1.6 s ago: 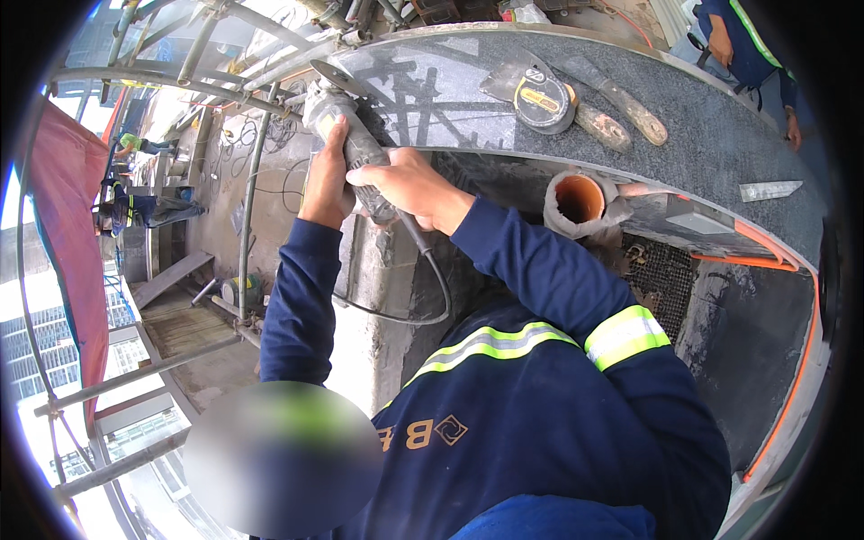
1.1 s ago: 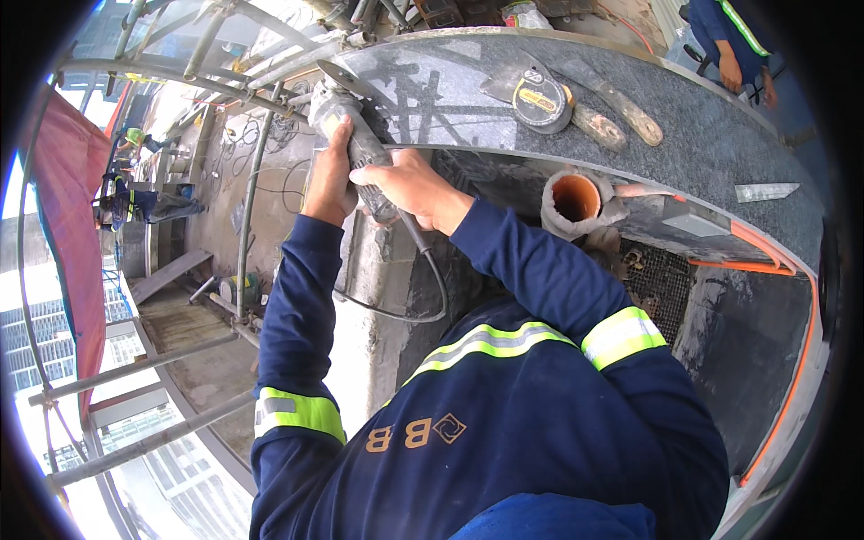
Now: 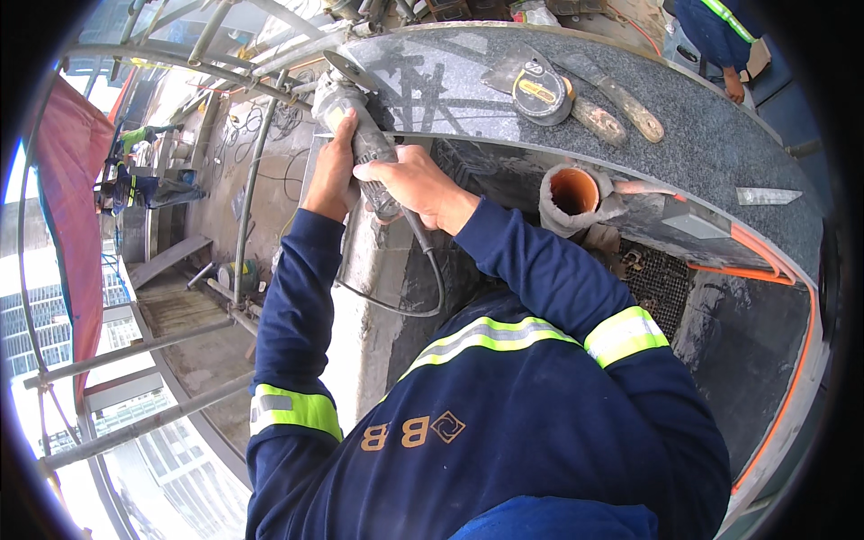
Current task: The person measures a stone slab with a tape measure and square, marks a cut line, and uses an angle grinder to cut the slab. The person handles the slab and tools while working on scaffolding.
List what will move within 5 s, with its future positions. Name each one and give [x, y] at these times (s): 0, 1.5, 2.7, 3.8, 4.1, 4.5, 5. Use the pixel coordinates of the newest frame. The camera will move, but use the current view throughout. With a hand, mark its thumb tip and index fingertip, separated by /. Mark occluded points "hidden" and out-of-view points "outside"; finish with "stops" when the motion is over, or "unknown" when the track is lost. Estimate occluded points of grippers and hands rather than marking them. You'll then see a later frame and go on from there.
grey corded angle grinder: [365, 135] [369, 139] [372, 139] [372, 144] [376, 148] [377, 152] [372, 142]
left hand: [350, 113]/[370, 124] [354, 115]/[375, 127] [357, 117]/[376, 130] [358, 122]/[379, 133] [363, 128]/[383, 141] [366, 131]/[387, 147] [361, 124]/[382, 140]
right hand: [358, 170]/[361, 182] [364, 173]/[365, 187] [367, 176]/[370, 190] [369, 182]/[373, 195] [375, 192]/[379, 203] [379, 195]/[381, 205] [375, 186]/[380, 201]

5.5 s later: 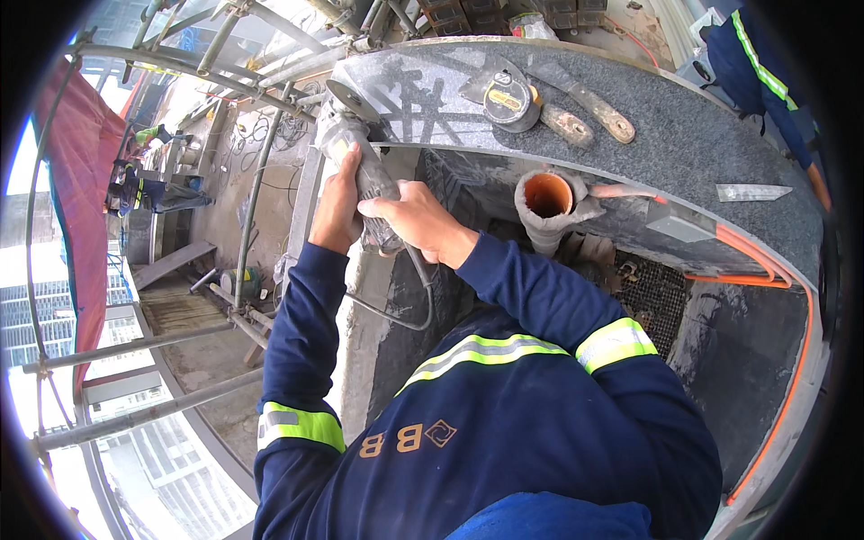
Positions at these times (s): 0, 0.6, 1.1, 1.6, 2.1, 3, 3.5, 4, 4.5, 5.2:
grey corded angle grinder: [362, 162] [365, 165] [363, 156] [364, 158] [369, 172] [374, 185] [377, 189] [379, 193] [383, 201] [387, 202]
left hand: [352, 147]/[374, 159] [354, 151]/[376, 168] [350, 139]/[372, 154] [352, 142]/[374, 156] [357, 158]/[381, 175] [362, 169]/[383, 183] [366, 173]/[386, 188] [366, 176]/[389, 193] [372, 189]/[393, 197] [374, 192]/[394, 201]
right hand: [363, 204]/[365, 214] [364, 210]/[367, 217] [359, 196]/[361, 207] [361, 200]/[363, 210] [369, 222]/[374, 228] [376, 239]/[380, 238] [378, 242]/[381, 241] [382, 247]/[385, 244] [391, 259]/[394, 254] [394, 261]/[397, 256]

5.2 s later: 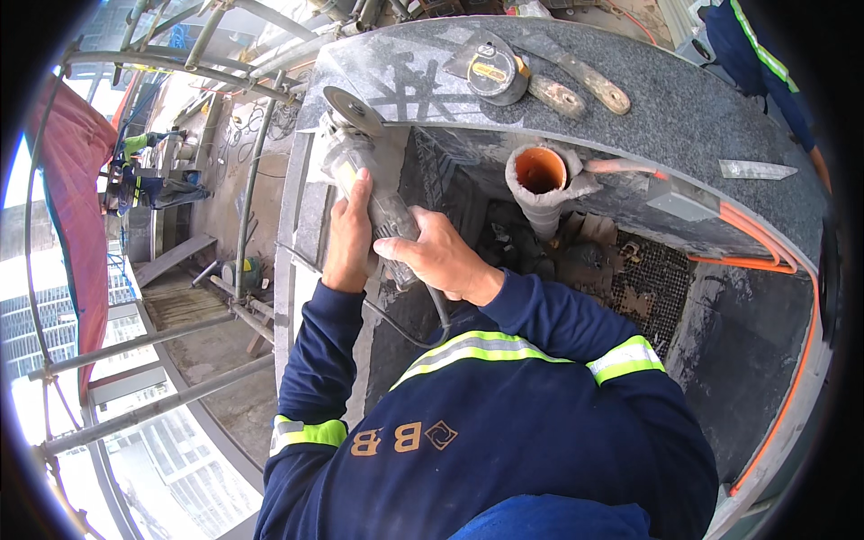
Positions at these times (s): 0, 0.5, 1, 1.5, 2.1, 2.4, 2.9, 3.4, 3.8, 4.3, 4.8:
grey corded angle grinder: [373, 184] [361, 167] [355, 150] [355, 151] [364, 170] [369, 177] [364, 164] [358, 151] [352, 139] [357, 152] [367, 178]
left hand: [358, 174]/[382, 182] [349, 154]/[376, 167] [342, 140]/[368, 154] [343, 141]/[367, 156] [352, 160]/[377, 170] [356, 165]/[381, 174] [351, 152]/[375, 163] [346, 139]/[367, 152] [340, 125]/[364, 141] [344, 138]/[368, 152] [354, 162]/[381, 174]
right hand: [380, 243]/[384, 238] [368, 222]/[375, 218] [357, 202]/[362, 203] [359, 202]/[363, 202] [371, 226]/[375, 222] [375, 234]/[379, 229] [369, 216]/[374, 216] [360, 197]/[366, 202] [352, 181]/[359, 190] [357, 197]/[365, 202] [371, 230]/[378, 231]

